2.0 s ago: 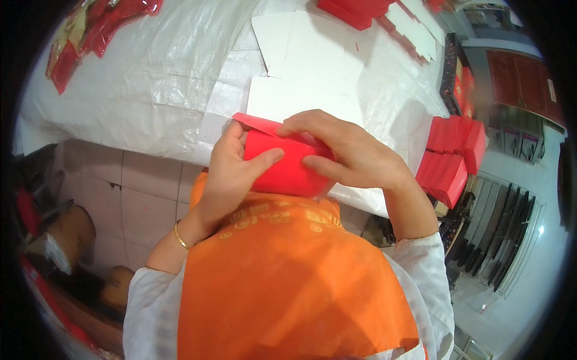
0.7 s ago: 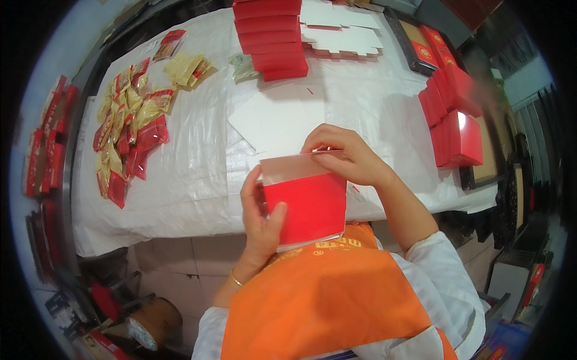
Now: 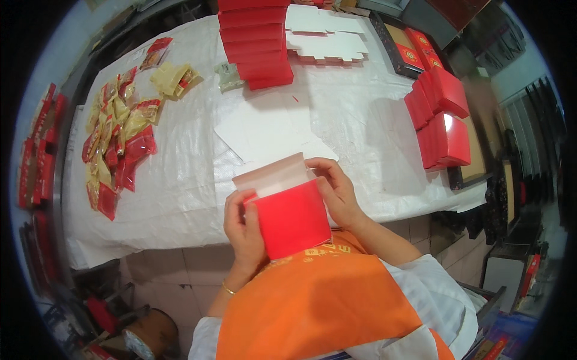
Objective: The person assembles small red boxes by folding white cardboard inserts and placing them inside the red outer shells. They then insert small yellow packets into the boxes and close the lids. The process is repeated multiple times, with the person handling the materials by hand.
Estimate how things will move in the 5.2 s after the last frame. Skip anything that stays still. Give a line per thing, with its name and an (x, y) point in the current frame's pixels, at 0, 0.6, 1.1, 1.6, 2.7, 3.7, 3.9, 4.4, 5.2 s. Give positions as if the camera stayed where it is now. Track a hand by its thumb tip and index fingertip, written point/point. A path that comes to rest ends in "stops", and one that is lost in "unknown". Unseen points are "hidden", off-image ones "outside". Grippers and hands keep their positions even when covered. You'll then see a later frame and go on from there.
small red cardboard box: (288, 214) (290, 218) (290, 219) (291, 225) (293, 227) (298, 213) (292, 166) (229, 164) (233, 171)
left hand: (250, 204)/(252, 194) (248, 207)/(256, 195) (248, 206)/(258, 199) (250, 207)/(258, 200) (253, 213)/(266, 202) (255, 186)/(259, 167) (243, 187)/(237, 171) (232, 193)/(221, 181) (245, 196)/(247, 178)
right hand: (318, 179)/(307, 164) (308, 168)/(297, 172) (319, 183)/(309, 183) (316, 192)/(305, 186) (325, 197)/(301, 197) (320, 183)/(302, 177) (320, 153)/(306, 144) (261, 180)/(259, 158) (269, 168)/(271, 139)

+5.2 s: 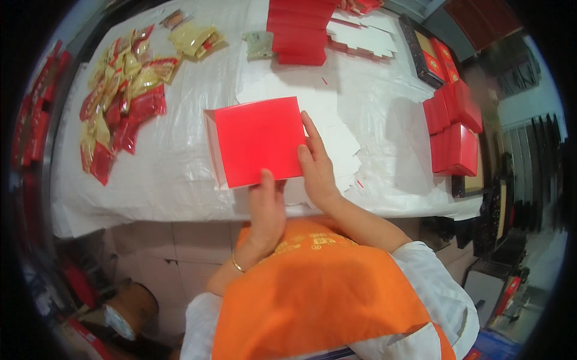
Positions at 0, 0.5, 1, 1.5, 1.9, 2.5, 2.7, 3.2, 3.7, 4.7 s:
small red cardboard box: (258, 142) (312, 195) (316, 194) (318, 196) (321, 203) (321, 194) (320, 200) (329, 203) (311, 199) (332, 213)
left hand: (267, 171)/(269, 153) (290, 182)/(277, 150) (294, 184)/(281, 161) (291, 184)/(284, 162) (297, 185)/(294, 165) (279, 173)/(284, 161) (289, 177)/(289, 163) (322, 190)/(322, 171) (297, 179)/(295, 168) (292, 193)/(296, 187)
right hand: (299, 145)/(303, 115) (319, 156)/(307, 153) (350, 164)/(341, 149) (353, 163)/(341, 156) (352, 172)/(335, 166) (336, 154)/(319, 156) (339, 172)/(327, 161) (345, 180)/(332, 160) (324, 186)/(328, 161) (326, 192)/(310, 180)

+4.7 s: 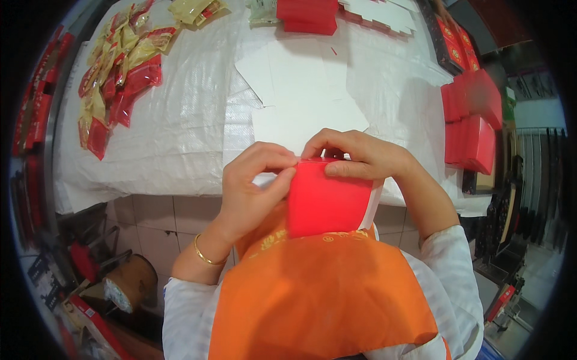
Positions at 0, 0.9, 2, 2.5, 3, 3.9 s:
small red cardboard box: (330, 197) (331, 198) (304, 141) (308, 109) (269, 103) (176, 157)
left hand: (287, 171)/(291, 165) (287, 177)/(291, 166) (284, 177)/(240, 129) (255, 146)/(242, 118) (274, 161)/(245, 132) (154, 176)/(153, 166)
right hand: (325, 173)/(309, 157) (320, 168)/(306, 160) (347, 115)/(343, 92) (348, 96)/(331, 92) (299, 99)/(289, 94) (184, 25)/(184, 15)

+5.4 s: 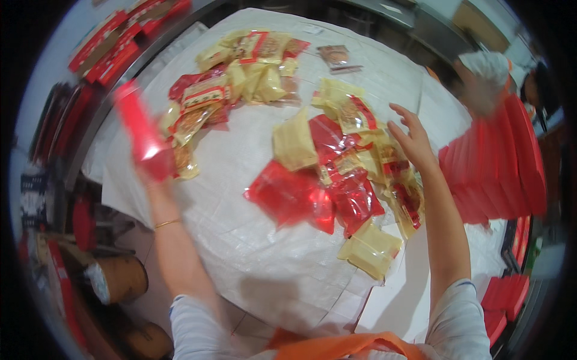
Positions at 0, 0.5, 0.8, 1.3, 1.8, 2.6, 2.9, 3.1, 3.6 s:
small red cardboard box: (143, 131) (184, 124) (263, 129) (291, 250) (361, 356) outside outside outside outside
yellow snack packet: (371, 249) (371, 249) (371, 249) (350, 237) (441, 258) outside hidden hidden hidden
pile of red and yellow packets: (288, 144) (306, 153) (316, 155) (303, 139) stops
left hand: (132, 151)/(148, 132) (168, 127)/(177, 117) (239, 126)/(250, 120) (269, 259)/(251, 224) (343, 353)/(341, 333) outside/(383, 339) outside/(381, 338) (375, 359)/(380, 332) (375, 357)/(371, 320)
right hand: (385, 125)/(388, 106) (362, 157)/(341, 131) (388, 197)/(374, 161) (356, 253)/(357, 222) (427, 266)/(435, 231) outside outside/(400, 356) outside (419, 354)/(426, 342)

